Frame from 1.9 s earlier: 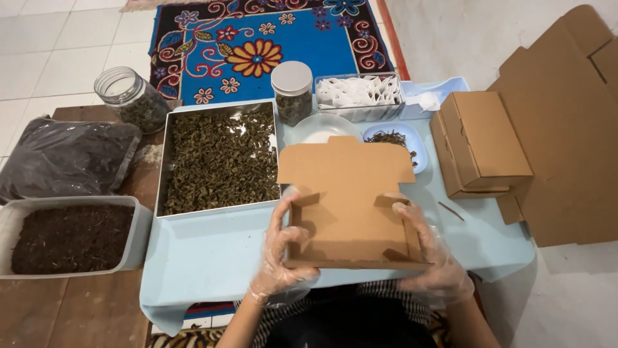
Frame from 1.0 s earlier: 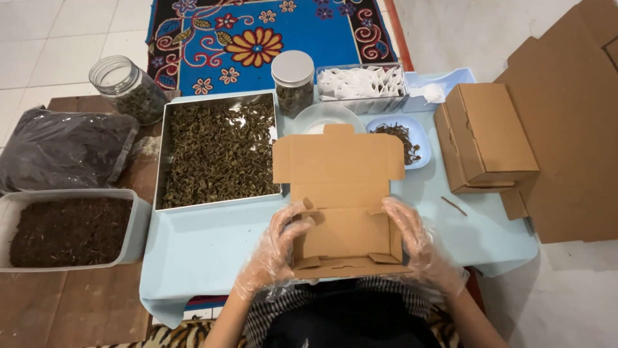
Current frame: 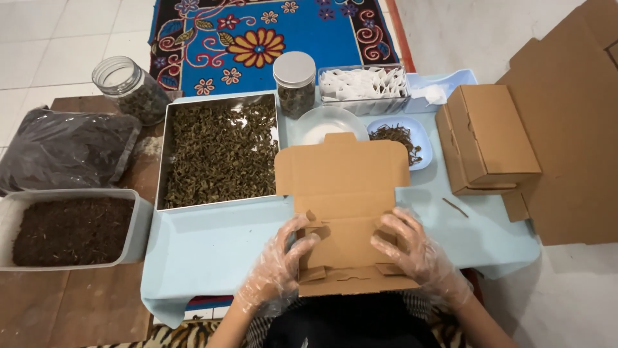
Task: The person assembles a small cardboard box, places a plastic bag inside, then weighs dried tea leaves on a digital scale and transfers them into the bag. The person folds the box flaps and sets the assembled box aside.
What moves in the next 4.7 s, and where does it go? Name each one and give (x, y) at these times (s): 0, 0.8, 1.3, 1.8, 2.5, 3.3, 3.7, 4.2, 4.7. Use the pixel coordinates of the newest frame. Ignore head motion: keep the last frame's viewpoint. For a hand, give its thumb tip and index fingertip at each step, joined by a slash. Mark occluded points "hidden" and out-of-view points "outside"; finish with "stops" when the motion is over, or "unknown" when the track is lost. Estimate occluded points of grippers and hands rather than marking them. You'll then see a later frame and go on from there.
open brown cardboard box: (346, 220) (346, 220) (348, 216) (344, 214) (352, 235) (349, 230) (347, 228) (345, 212) (343, 211)
left hand: (290, 274)/(316, 239) (309, 300)/(318, 237) (323, 297)/(316, 230) (300, 227)/(277, 204) (311, 224)/(305, 211) (303, 212)/(298, 213) (306, 219)/(298, 215) (306, 250)/(299, 221) (328, 249)/(335, 229)
right hand: (399, 240)/(374, 239) (416, 289)/(406, 202) (411, 270)/(401, 209) (391, 272)/(393, 212) (395, 256)/(397, 208) (381, 233)/(394, 205) (378, 231)/(392, 205) (380, 228)/(388, 199) (378, 232)/(386, 202)

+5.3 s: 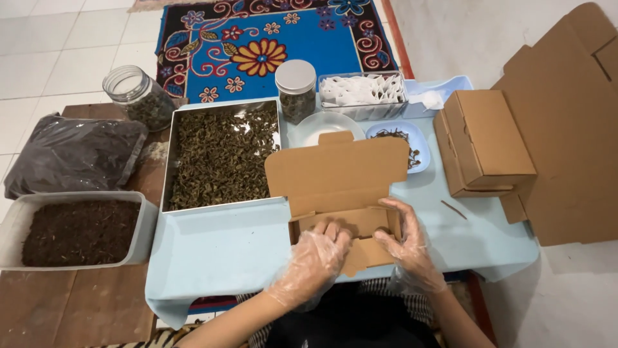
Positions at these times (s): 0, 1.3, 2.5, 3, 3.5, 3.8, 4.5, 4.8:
open brown cardboard box: (342, 213) (338, 208) (340, 208) (342, 207) (354, 161) (360, 169) (350, 164) (367, 185)
left hand: (342, 246)/(342, 237) (331, 263)/(340, 244) (338, 274)/(344, 254) (345, 271)/(345, 254) (313, 220)/(302, 167) (300, 192)/(293, 160) (293, 203)/(277, 158) (310, 220)/(297, 168)
right hand: (377, 230)/(382, 203) (382, 253)/(370, 249) (355, 258)/(351, 255) (357, 263)/(351, 252) (366, 229)/(357, 224) (352, 282)/(337, 271) (412, 260)/(407, 264) (426, 200)/(455, 152)

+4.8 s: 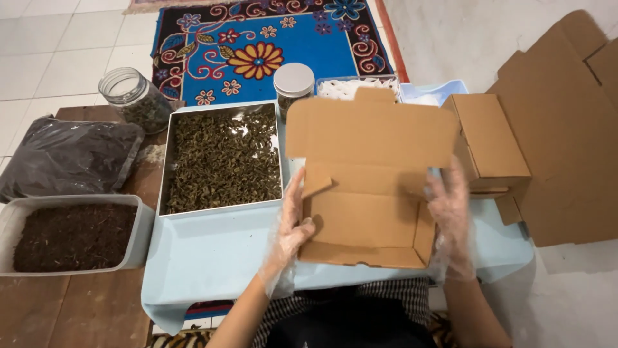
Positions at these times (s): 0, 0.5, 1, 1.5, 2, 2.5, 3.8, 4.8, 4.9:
open brown cardboard box: (367, 189) (353, 226) (355, 220) (355, 216) (346, 223) (346, 217) (350, 215) stops
left hand: (310, 223)/(297, 171) (314, 209)/(302, 184) (304, 205)/(286, 185) (297, 205)/(279, 193) (302, 199)/(289, 193) (301, 193)/(300, 169) (298, 193)/(291, 179) (307, 187)/(292, 177) (302, 197)/(286, 183)
right hand: (426, 203)/(453, 157) (404, 203)/(409, 187) (406, 201)/(412, 182) (401, 192)/(415, 169) (397, 216)/(402, 196) (390, 199)/(408, 167) (393, 195)/(419, 158) (396, 222)/(407, 179) (401, 235)/(408, 187)

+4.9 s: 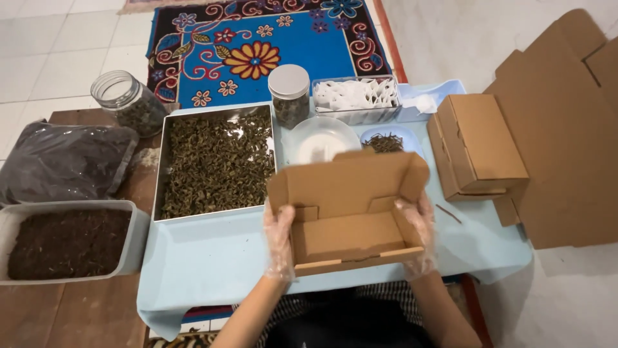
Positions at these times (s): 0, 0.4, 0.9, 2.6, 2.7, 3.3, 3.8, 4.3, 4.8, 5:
open brown cardboard box: (350, 214) (355, 232) (353, 231) (503, 126) (516, 120) (544, 111) (539, 109) (536, 120) (538, 119) (541, 119)
left hand: (298, 199)/(283, 185) (302, 206)/(310, 196) (266, 218)/(288, 200) (445, 175)/(396, 114) (470, 160)/(423, 105) (512, 150)/(482, 112) (415, 182)/(468, 163) (481, 229)/(489, 222) (485, 221)/(479, 169) (510, 234)/(505, 191)
right hand: (398, 237)/(406, 187) (427, 200)/(414, 187) (410, 204)/(414, 184) (565, 171)/(585, 176) (571, 167)/(583, 172) (543, 169)/(569, 145) (504, 163)/(504, 147) (490, 174)/(482, 158) (492, 172)/(487, 160) (491, 167)/(486, 161)

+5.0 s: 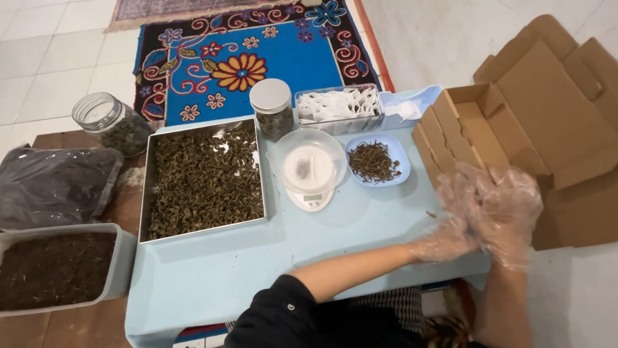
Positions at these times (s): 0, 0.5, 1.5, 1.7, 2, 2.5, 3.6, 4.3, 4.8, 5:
open brown cardboard box: (514, 124) (511, 124) (492, 126) stops
small filled white tea bag: (304, 168) (304, 168) (304, 168) (304, 168) (304, 168) (304, 168) (304, 168) (296, 171) (289, 168) (283, 169)
left hand: (491, 241)/(485, 196) (484, 234)/(452, 173) (448, 247)/(432, 183) (429, 258)/(412, 212) (408, 246)/(401, 249) (372, 238)/(371, 232) (261, 164)/(262, 159) (272, 170)/(274, 164) (283, 173)/(272, 158) (291, 176)/(274, 159)
right hand: (468, 174)/(464, 167) (466, 180)/(461, 170) (457, 189)/(453, 173) (430, 192)/(433, 172) (392, 184)/(393, 161) (370, 168)/(371, 149) (302, 168)/(315, 160) (294, 168)/(308, 160) (290, 167)/(298, 165) (286, 173)/(291, 164)

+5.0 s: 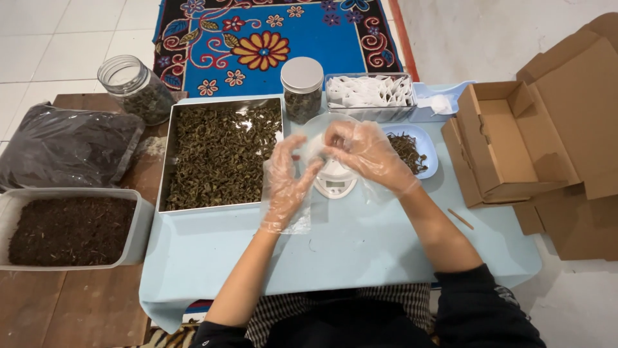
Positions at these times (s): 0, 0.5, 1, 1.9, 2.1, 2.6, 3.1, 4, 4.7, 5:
open brown cardboard box: (539, 127) (539, 127) (539, 127) (539, 127) (539, 127) (539, 127) (539, 127) (556, 125) (564, 133) (564, 133)
small filled white tea bag: (315, 151) (318, 154) (343, 65) (407, 11) (465, 49) (496, 110) (493, 109) hidden hidden hidden
left hand: (324, 159)/(306, 139) (324, 163)/(317, 156) (413, 253)/(407, 226) (418, 249)/(433, 235) (386, 218)/(397, 213) (396, 219)/(404, 211) (495, 207)/(491, 148) (510, 208)/(505, 154) (481, 104)/(484, 112) (497, 120)/(480, 92)
right hand: (320, 155)/(324, 146) (321, 152)/(322, 147) (357, 61)/(353, 58) (442, 4)/outside (499, 59)/(466, 48) (508, 94)/(498, 100) (498, 95)/(492, 98) (482, 107)/(501, 118) (482, 111)/(508, 124) (492, 114)/(515, 126)

